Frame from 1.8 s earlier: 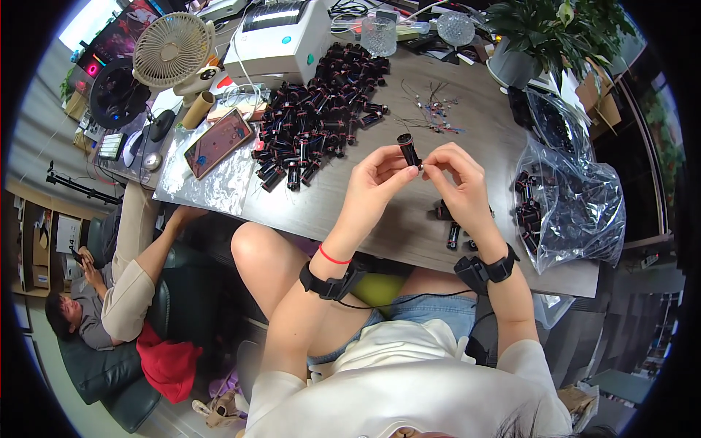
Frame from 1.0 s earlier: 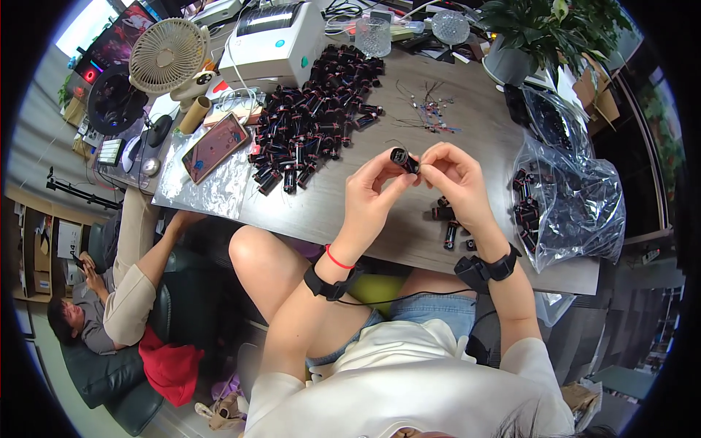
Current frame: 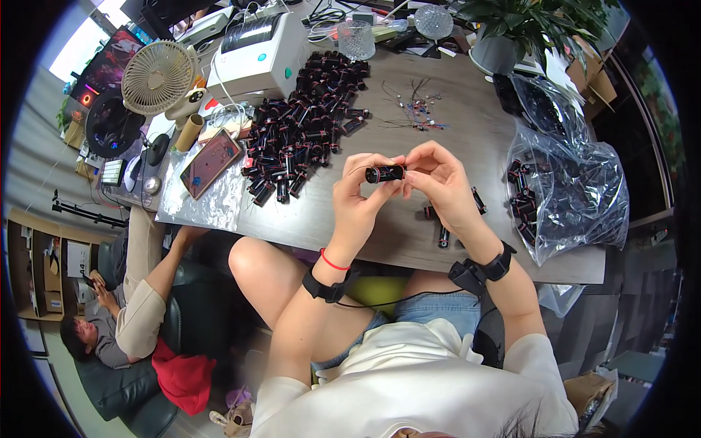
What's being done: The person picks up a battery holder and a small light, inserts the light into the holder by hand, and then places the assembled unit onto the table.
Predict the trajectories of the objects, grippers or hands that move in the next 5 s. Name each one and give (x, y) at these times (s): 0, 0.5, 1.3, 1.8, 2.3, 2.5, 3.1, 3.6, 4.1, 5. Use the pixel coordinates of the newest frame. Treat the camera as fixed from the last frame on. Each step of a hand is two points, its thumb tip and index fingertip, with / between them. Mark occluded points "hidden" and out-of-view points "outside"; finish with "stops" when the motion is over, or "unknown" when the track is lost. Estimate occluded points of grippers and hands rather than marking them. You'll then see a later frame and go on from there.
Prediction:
black cylindrical battery holder: (384, 174) (387, 175) (390, 179) (387, 178) (390, 177) (391, 175) (400, 168) (313, 109) hidden hidden
left hand: (392, 181)/(386, 165) (400, 178)/(392, 159) (393, 184)/(395, 165) (392, 180)/(389, 162) (396, 177)/(393, 159) (396, 178)/(394, 161) (401, 178)/(404, 168) (320, 124)/(318, 115) (332, 153)/(320, 128) (440, 209)/(444, 193)
right hand: (407, 175)/(407, 164) (409, 173)/(409, 167) (408, 169)/(403, 164) (405, 170)/(396, 160) (406, 169)/(396, 161) (405, 168)/(396, 159) (409, 167)/(400, 160) (442, 105)/(441, 103) (442, 114)/(445, 111) (450, 100)/(450, 88)

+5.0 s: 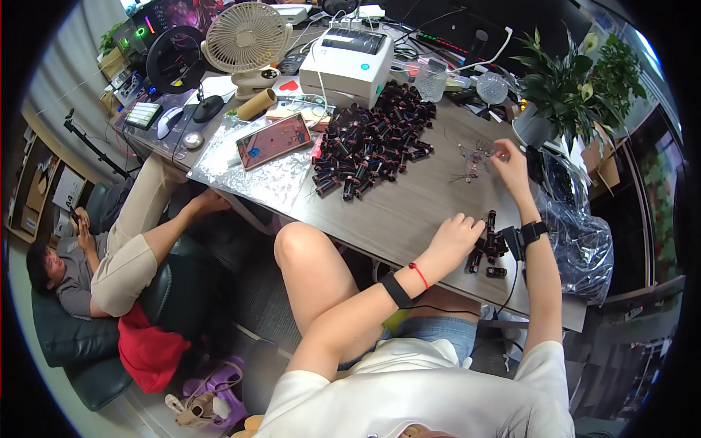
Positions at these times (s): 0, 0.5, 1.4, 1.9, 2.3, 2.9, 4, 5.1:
black cylindrical battery holder: (474, 228) (473, 227) (443, 177) (436, 178) (431, 190) hidden (445, 201) (441, 193)
small light with thin wire leads: (492, 154) (513, 142) (494, 146) (478, 164) (478, 194) (488, 190) (463, 200) (473, 192)
left hand: (469, 243)/(477, 230) (466, 229)/(469, 217) (446, 181)/(445, 160) (443, 185)/(441, 165) (440, 199)/(439, 181) (431, 233)/(435, 223) (461, 204)/(459, 198) (455, 200)/(451, 193)
right hand: (493, 158)/(496, 148) (505, 145)/(511, 136) (495, 149)/(496, 144) (485, 159)/(484, 158) (481, 195)/(479, 189) (488, 196)/(489, 193) (467, 203)/(469, 193) (472, 198)/(471, 194)

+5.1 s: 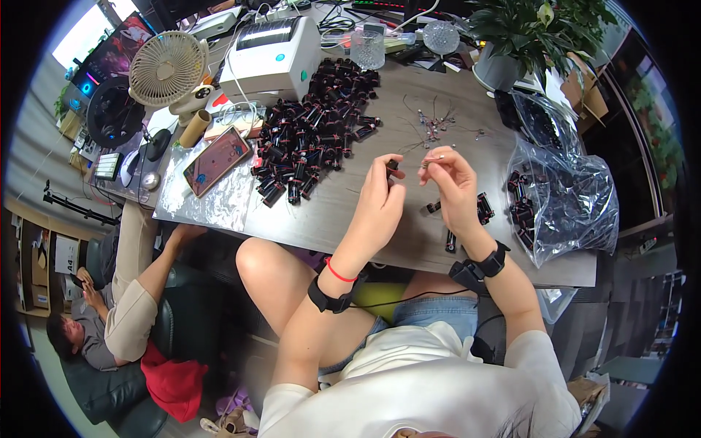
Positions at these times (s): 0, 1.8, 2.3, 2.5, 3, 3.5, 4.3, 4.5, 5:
black cylindrical battery holder: (391, 171) (409, 180) (408, 184) (409, 185) (407, 183) (406, 184) (411, 180) stops
small light with thin wire leads: (428, 162) (421, 176) stops
left hand: (408, 176)/(403, 169) (410, 190)/(410, 174) (415, 193)/(410, 178) (416, 191)/(412, 181) (415, 189)/(409, 176) stops
right hand: (429, 169)/(426, 164) (422, 182)/(424, 176) (419, 184)/(421, 180) (424, 187)/(423, 182) (421, 188)/(419, 181) (422, 187)/(421, 180) stops

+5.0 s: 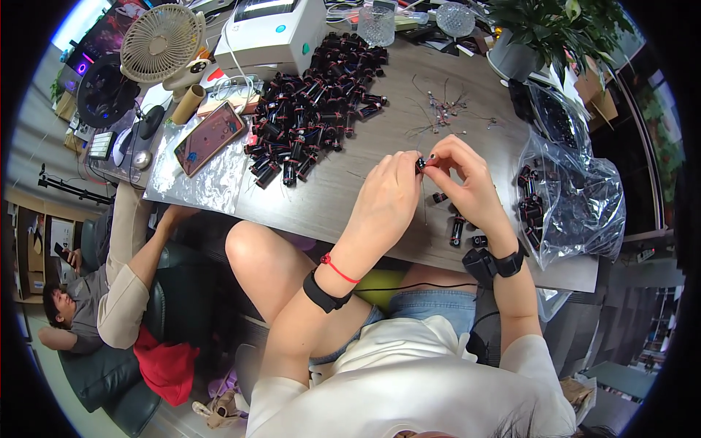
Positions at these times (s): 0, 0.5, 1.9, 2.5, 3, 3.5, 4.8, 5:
black cylindrical battery holder: (419, 165) (417, 167) (412, 173) (407, 169) (414, 174) (406, 173) (414, 157) (416, 159)
left hand: (415, 175)/(415, 158) (419, 178)/(415, 159) (418, 179)/(414, 163) (407, 160)/(418, 160) (417, 169)/(415, 162) (402, 153)/(404, 161) (420, 168)/(419, 146) (421, 168)/(418, 146)
right hand: (428, 172)/(433, 165) (429, 171)/(434, 164) (430, 176)/(430, 171) (428, 174)/(427, 164) (430, 176)/(433, 170) (425, 175)/(427, 170) (442, 160)/(448, 156) (439, 159)/(446, 151)

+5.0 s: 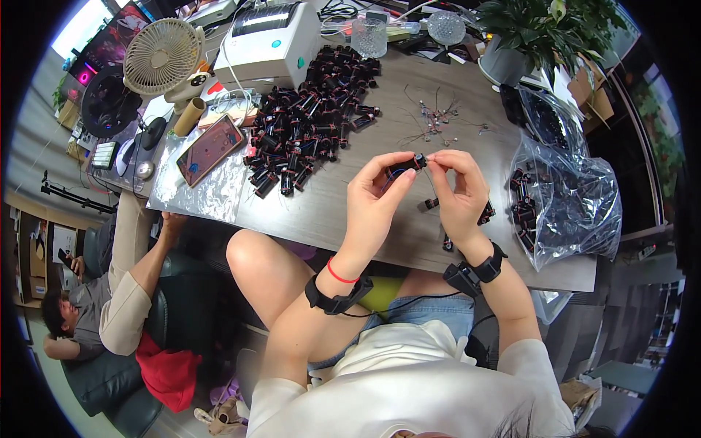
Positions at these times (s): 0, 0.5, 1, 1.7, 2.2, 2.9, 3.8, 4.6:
left hand: (411, 175)/(408, 154) (410, 172)/(412, 155) (407, 174)/(412, 157) (407, 173)/(410, 157) (399, 170)/(402, 154) (386, 165)/(384, 160) (401, 169)/(399, 148) (391, 171)/(394, 161)
right hand: (429, 166)/(435, 158) (431, 171)/(429, 163) (427, 176)/(425, 162) (427, 173)/(423, 164) (421, 168)/(422, 150) (412, 174)/(411, 158) (420, 189)/(423, 180) (437, 165)/(434, 160)

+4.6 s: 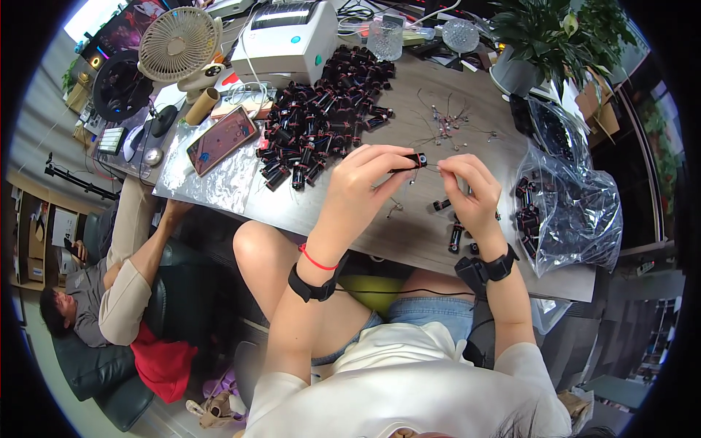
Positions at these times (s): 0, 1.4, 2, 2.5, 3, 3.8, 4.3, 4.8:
left hand: (404, 171)/(408, 161) (403, 173)/(400, 168) (399, 164)/(397, 159) (388, 157)/(383, 154) (398, 163)/(407, 146) (415, 181)/(417, 165) (398, 171)/(405, 159) (400, 176)/(404, 166)
right hand: (448, 168)/(446, 162) (428, 180)/(427, 163) (422, 172)/(428, 152) (430, 158)/(426, 150) (426, 163)/(420, 162) (445, 166)/(444, 155) (438, 172)/(435, 163) (435, 173)/(431, 165)

